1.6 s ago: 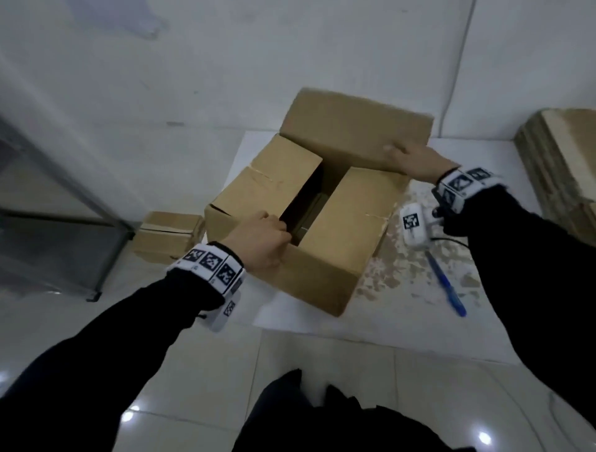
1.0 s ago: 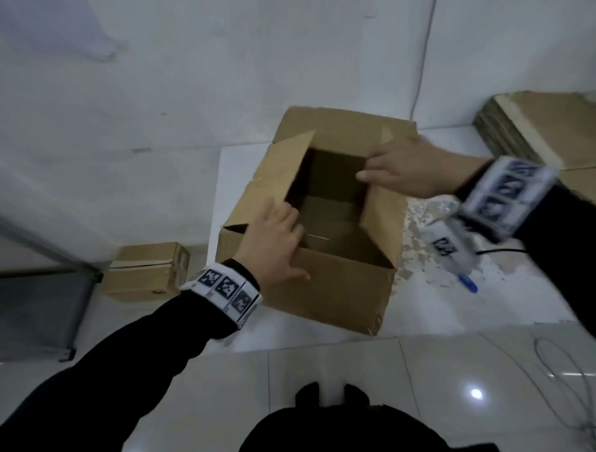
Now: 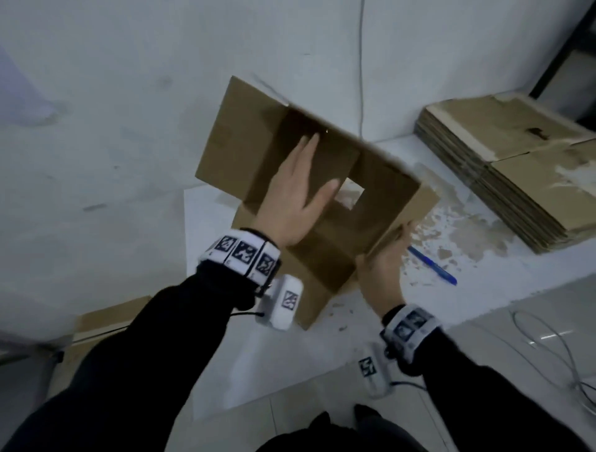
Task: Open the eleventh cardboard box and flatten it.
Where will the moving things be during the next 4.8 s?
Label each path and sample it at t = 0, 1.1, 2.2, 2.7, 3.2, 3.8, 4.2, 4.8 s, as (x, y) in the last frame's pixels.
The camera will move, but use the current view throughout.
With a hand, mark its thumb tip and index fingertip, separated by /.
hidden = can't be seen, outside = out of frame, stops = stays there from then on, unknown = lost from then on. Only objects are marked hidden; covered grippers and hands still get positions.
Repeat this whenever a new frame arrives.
cardboard box with white shipping labels: (317, 200) (314, 230) (321, 235) (313, 230) (315, 213) (309, 235) (307, 237) (304, 240)
left hand: (334, 179)/(309, 138) (325, 220)/(295, 207) (369, 264)/(333, 200) (353, 258)/(326, 199) (347, 199)/(323, 188) (331, 270)/(317, 243) (285, 250)/(278, 243) (297, 218)/(288, 200)
right hand: (361, 256)/(407, 226) (336, 189)/(328, 167) (334, 210)/(331, 187) (367, 162)/(362, 157) (381, 236)/(373, 239) (329, 267)/(328, 252) (348, 246)/(353, 235) (298, 218)/(301, 202)

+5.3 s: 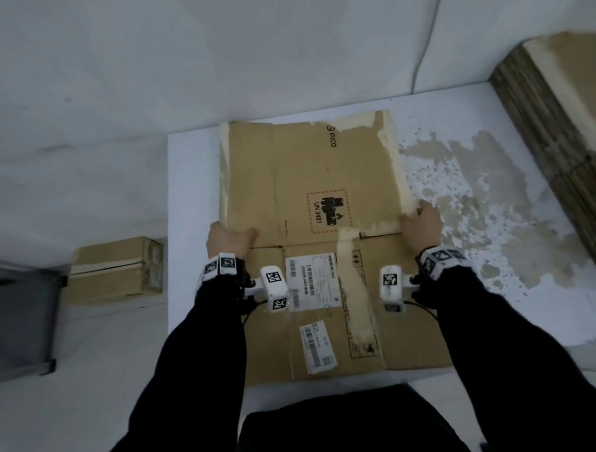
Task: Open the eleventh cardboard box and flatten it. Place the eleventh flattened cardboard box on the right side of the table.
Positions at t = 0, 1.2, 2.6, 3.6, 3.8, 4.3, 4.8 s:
cardboard box with white shipping labels: (326, 242) outside outside stops
left hand: (259, 229)/(227, 226) outside/(582, 110) (450, 442)/(456, 447) outside outside outside (70, 281)/(69, 282)
right hand: (400, 215)/(416, 201) outside (526, 398)/(509, 397) outside outside (119, 332)/(117, 336) (132, 261)/(154, 259)

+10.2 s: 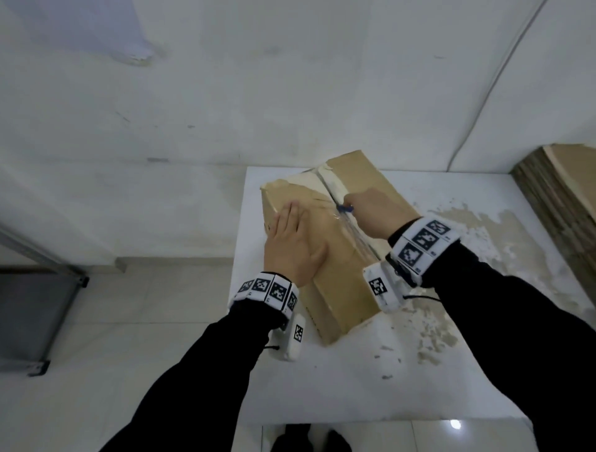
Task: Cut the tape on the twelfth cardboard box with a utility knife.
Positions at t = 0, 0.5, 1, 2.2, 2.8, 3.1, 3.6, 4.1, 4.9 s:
cardboard box with torn tape seam: (335, 244) (353, 249) (365, 252) (372, 254) (410, 268) (404, 273) (379, 279) (390, 283) (391, 274)
blue utility knife: (346, 208) (427, 307) (446, 316) (451, 330) (555, 299) (522, 284) (499, 320) (510, 323) (556, 319)
left hand: (328, 238)/(303, 204) (334, 243)/(329, 218) (390, 264)/(378, 257) (398, 249)/(392, 258) (400, 268)/(399, 261) (363, 241)/(364, 231) (432, 323)/(408, 273) (436, 331)/(425, 278) (433, 317)/(424, 260)
right hand: (360, 203)/(349, 204) (434, 311)/(415, 290) (457, 345)/(443, 311) (452, 348)/(440, 321) (558, 312)/(542, 306) (520, 290)/(507, 297) (501, 324)/(490, 323) (509, 312)/(497, 317) (559, 323)/(547, 313)

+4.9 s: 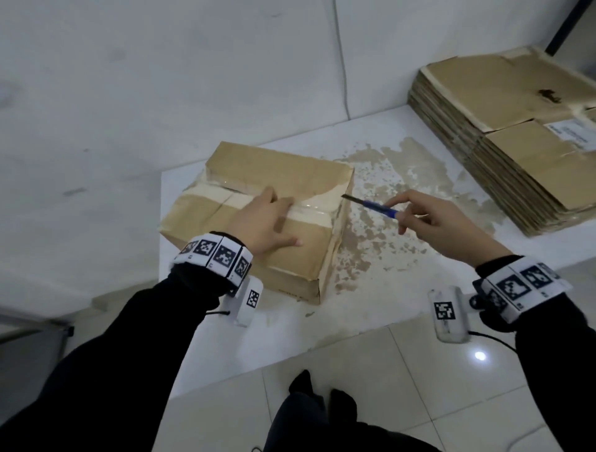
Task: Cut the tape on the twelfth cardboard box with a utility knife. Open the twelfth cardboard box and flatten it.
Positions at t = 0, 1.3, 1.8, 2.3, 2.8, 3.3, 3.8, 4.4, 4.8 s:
cardboard box with torn tape seam: (263, 219) (266, 219) (256, 244) (260, 218) (260, 204) (243, 227) (251, 225) (248, 198) (237, 214)
blue utility knife: (374, 207) (398, 238) (402, 243) (407, 248) stops
left hand: (304, 244)/(294, 199) (288, 201)/(284, 206) (233, 285)/(237, 238) (258, 266)/(248, 256) (261, 263)/(251, 246) (226, 251)/(209, 195) (175, 258)/(174, 219) (305, 140)/(288, 90) (274, 208)/(261, 160)
right hand: (396, 213)/(385, 208) (401, 263)/(396, 248) (324, 226)/(321, 214) (326, 179)/(344, 158) (287, 212)/(286, 205) (341, 195)/(336, 175) (325, 232)/(332, 245) (292, 286)/(308, 261) (352, 235)/(328, 248)

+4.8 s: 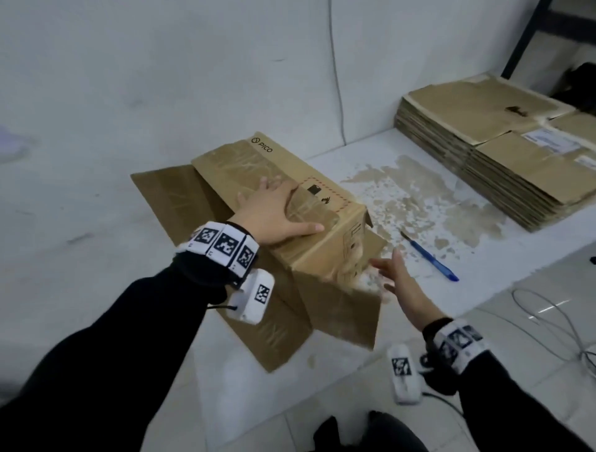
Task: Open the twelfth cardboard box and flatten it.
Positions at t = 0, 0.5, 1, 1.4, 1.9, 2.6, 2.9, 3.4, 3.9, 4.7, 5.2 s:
cardboard box with torn tape seam: (284, 238) (293, 237) (302, 229) (331, 229) (291, 248) (305, 222) (298, 246) (295, 244) (292, 251) (295, 254) (299, 255)
left hand: (325, 227)/(297, 185) (300, 206)/(263, 186) (337, 187)/(299, 177) (381, 215)/(320, 176) (388, 261)/(327, 224) (333, 203)/(304, 181) (318, 251)/(311, 224) (287, 283)/(269, 265) (289, 220)/(278, 209) (269, 204)/(260, 188) (248, 235)/(227, 224)
right hand: (392, 246)/(365, 263) (333, 179)/(327, 167) (362, 180)/(352, 174) (435, 259)/(417, 262) (309, 196)/(307, 192) (363, 242)/(358, 223) (366, 243)/(369, 218) (351, 258)/(348, 238) (288, 230)/(281, 215) (271, 201)/(268, 188) (312, 205)/(320, 188)

